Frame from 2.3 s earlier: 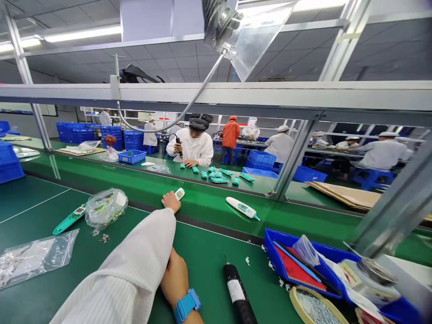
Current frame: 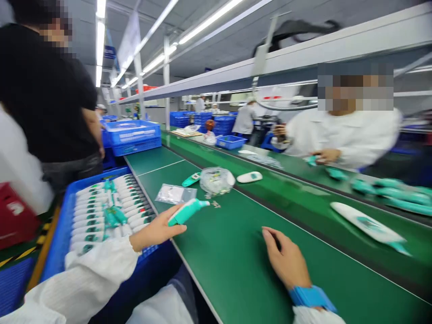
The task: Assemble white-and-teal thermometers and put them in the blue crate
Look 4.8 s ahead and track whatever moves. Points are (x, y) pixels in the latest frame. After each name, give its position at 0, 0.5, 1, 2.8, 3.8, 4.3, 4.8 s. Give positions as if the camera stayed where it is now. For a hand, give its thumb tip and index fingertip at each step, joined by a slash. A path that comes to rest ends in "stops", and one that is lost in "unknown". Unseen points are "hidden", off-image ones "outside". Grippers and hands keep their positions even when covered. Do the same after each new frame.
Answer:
teal thermometer body: (188, 212) (352, 302) (327, 288) hidden (313, 264) (337, 260) (335, 265)
left hand: (186, 227)/(187, 207) outside/(340, 309) (315, 299)/(320, 295) unknown
right hand: (262, 231)/(261, 229) (415, 309)/(414, 290) (358, 284)/(350, 273) unknown

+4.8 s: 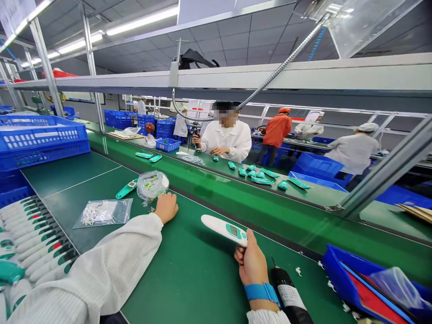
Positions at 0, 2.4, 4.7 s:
teal thermometer body: (226, 230) (238, 292) (233, 284)
left hand: (181, 203)/(179, 200) (234, 264)/(254, 294) (253, 302)/(248, 286)

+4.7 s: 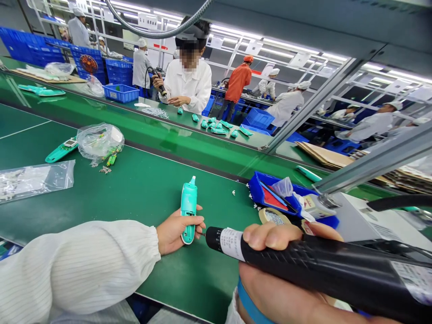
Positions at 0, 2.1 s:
teal thermometer body: (189, 211) (283, 192)
left hand: (203, 218)/(201, 209) (296, 217)/(292, 206)

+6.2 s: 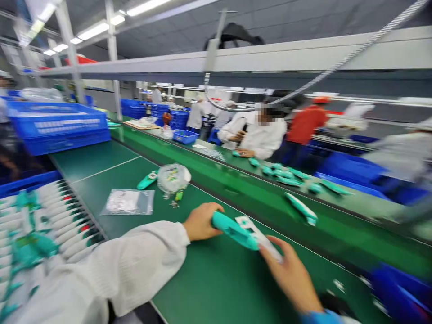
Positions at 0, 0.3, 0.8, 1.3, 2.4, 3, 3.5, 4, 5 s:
teal thermometer body: (234, 231) (243, 275) (252, 264) (246, 275) (237, 281) (247, 284) outside (246, 320) (245, 319)
left hand: (228, 233)/(227, 215) (246, 239)/(246, 224) (248, 230)/(261, 243) (256, 241)/(263, 250) (254, 260)/(255, 269) (258, 272)/(259, 283) outside (261, 314)/(256, 318) (262, 313)/(253, 315)

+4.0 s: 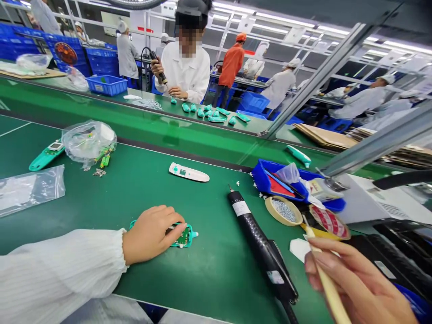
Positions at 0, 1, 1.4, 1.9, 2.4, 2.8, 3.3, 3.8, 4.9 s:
wooden-handled pick tool: (326, 279) (225, 233) (224, 234) (221, 232) (220, 227) (232, 234) (226, 235) (225, 231) (229, 241)
left hand: (184, 226)/(184, 228) (184, 224)/(182, 227) (184, 224)/(182, 227) (184, 224)/(182, 227) (184, 225)/(182, 227) (187, 234)/(184, 223) (180, 248)/(181, 227) stops
right hand: (311, 247)/(306, 238) (209, 224)/(199, 235) (205, 225)/(199, 237) (200, 224)/(196, 238) (199, 221)/(196, 237) (216, 221)/(206, 235) (209, 223)/(202, 239) (205, 223)/(198, 237) (202, 226)/(198, 237)

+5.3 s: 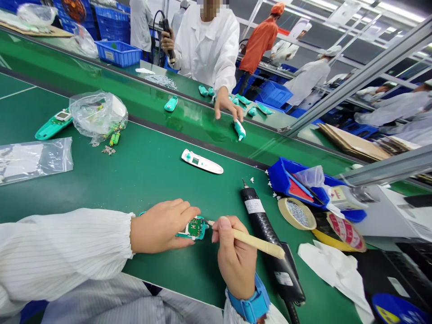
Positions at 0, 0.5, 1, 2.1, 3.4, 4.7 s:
wooden-handled pick tool: (246, 238) (244, 236) (242, 232) (235, 235) (253, 263) (236, 261)
right hand: (222, 219)/(213, 231) (218, 216)/(210, 230) (220, 214)/(213, 230) (209, 217)/(202, 228) (230, 240)/(218, 259) (211, 241)/(204, 258)

